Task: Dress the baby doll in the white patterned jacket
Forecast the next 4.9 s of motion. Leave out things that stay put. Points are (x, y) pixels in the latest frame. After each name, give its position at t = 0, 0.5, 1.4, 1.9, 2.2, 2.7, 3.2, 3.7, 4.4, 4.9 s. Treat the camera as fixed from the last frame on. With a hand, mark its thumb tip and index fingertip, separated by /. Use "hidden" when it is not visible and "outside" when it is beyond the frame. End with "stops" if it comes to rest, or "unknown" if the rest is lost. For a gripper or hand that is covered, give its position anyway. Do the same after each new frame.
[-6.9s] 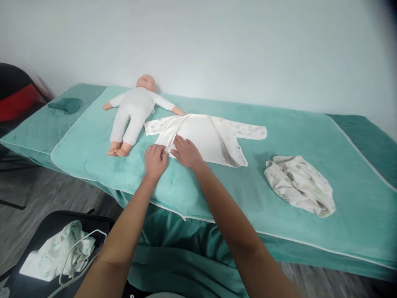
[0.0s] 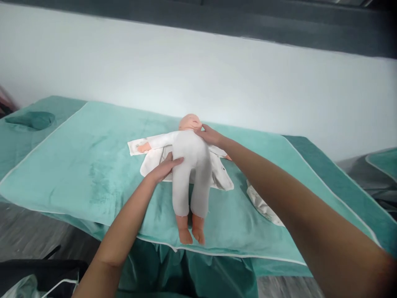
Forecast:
baby doll with white body: (191, 157) (191, 159) (190, 163) (194, 162) (190, 163) (194, 159) (192, 156) (193, 162) (195, 162) (193, 166)
white patterned baby jacket: (177, 161) (177, 161) (170, 162) (172, 160) (177, 159) (176, 160) (177, 156) (201, 166) (210, 162) (202, 165)
left hand: (185, 158)/(182, 153) (181, 153)/(179, 158) (156, 141)/(155, 144) (153, 137)/(152, 138) (175, 145)/(175, 147) (165, 144)/(165, 145) (169, 135)/(168, 138) (207, 142)/(208, 142) (182, 172)/(180, 179) (217, 152)/(219, 149)
right hand: (194, 129)/(198, 127) (169, 140)/(169, 133) (173, 135)/(172, 136) (179, 137)/(179, 139) (178, 140)/(174, 140) (214, 142)/(214, 144) (207, 144)/(211, 138) (196, 151)/(201, 139) (220, 146)/(215, 145) (232, 144)/(231, 143)

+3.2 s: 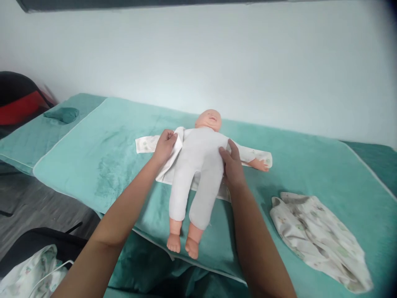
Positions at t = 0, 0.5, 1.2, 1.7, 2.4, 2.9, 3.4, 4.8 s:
baby doll with white body: (200, 160) (197, 168) (200, 168) (198, 171) (187, 159) (180, 152) (189, 159) (184, 161)
white patterned baby jacket: (184, 157) (211, 174) (224, 171) (217, 171) (212, 169) (221, 169) (230, 167) (199, 151)
left hand: (176, 134)/(175, 137) (214, 147)/(216, 147) (182, 178)/(180, 186) (231, 158)/(234, 155) (226, 142)/(235, 142) (220, 146)/(222, 142) (226, 143)/(230, 141) (193, 127)/(193, 128)
right hand: (220, 147)/(227, 140) (206, 154)/(215, 140) (237, 151)/(231, 149) (256, 150)/(255, 147) (228, 157)/(233, 160) (260, 147)/(263, 154) (233, 156)/(234, 142) (192, 172)/(194, 161)

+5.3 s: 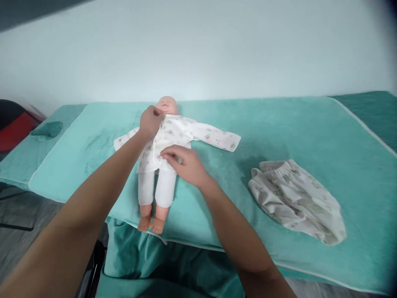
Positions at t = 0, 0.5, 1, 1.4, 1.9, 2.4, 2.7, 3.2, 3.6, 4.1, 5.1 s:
white patterned baby jacket: (167, 137) (166, 142) (168, 143) (168, 142) (166, 143) (164, 142) (163, 142) (163, 142) (157, 143) (161, 144) (160, 136)
left hand: (162, 116)/(160, 115) (131, 144)/(127, 135) (121, 142)/(122, 132) (112, 142)/(113, 138) (110, 146)/(111, 141) (142, 143)/(146, 143) (134, 142)/(138, 140) (132, 142)/(136, 142) (134, 142)/(138, 144) (138, 142)/(142, 143) (147, 151)/(144, 132)
right hand: (168, 153)/(164, 155) (199, 136)/(200, 137) (195, 139)/(199, 136) (201, 140)/(204, 137) (193, 138)/(195, 146) (182, 139)/(185, 152) (183, 143)/(186, 153) (191, 144)/(194, 150) (162, 170)/(165, 162) (182, 158)/(184, 159) (176, 147)/(180, 134)

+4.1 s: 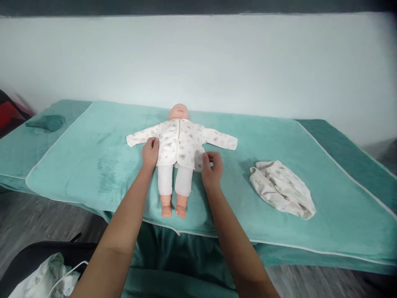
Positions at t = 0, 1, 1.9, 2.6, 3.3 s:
baby doll with white body: (177, 151) (179, 145) stops
white patterned baby jacket: (181, 142) (181, 136) stops
left hand: (157, 140)/(159, 141) (171, 147)/(164, 132) (164, 158)/(160, 147) (159, 159)/(160, 151) (153, 157)/(155, 152)
right hand: (203, 155)/(202, 156) (196, 145)/(196, 135) (193, 157)/(196, 142) (206, 154)/(202, 153) (206, 156)/(201, 150)

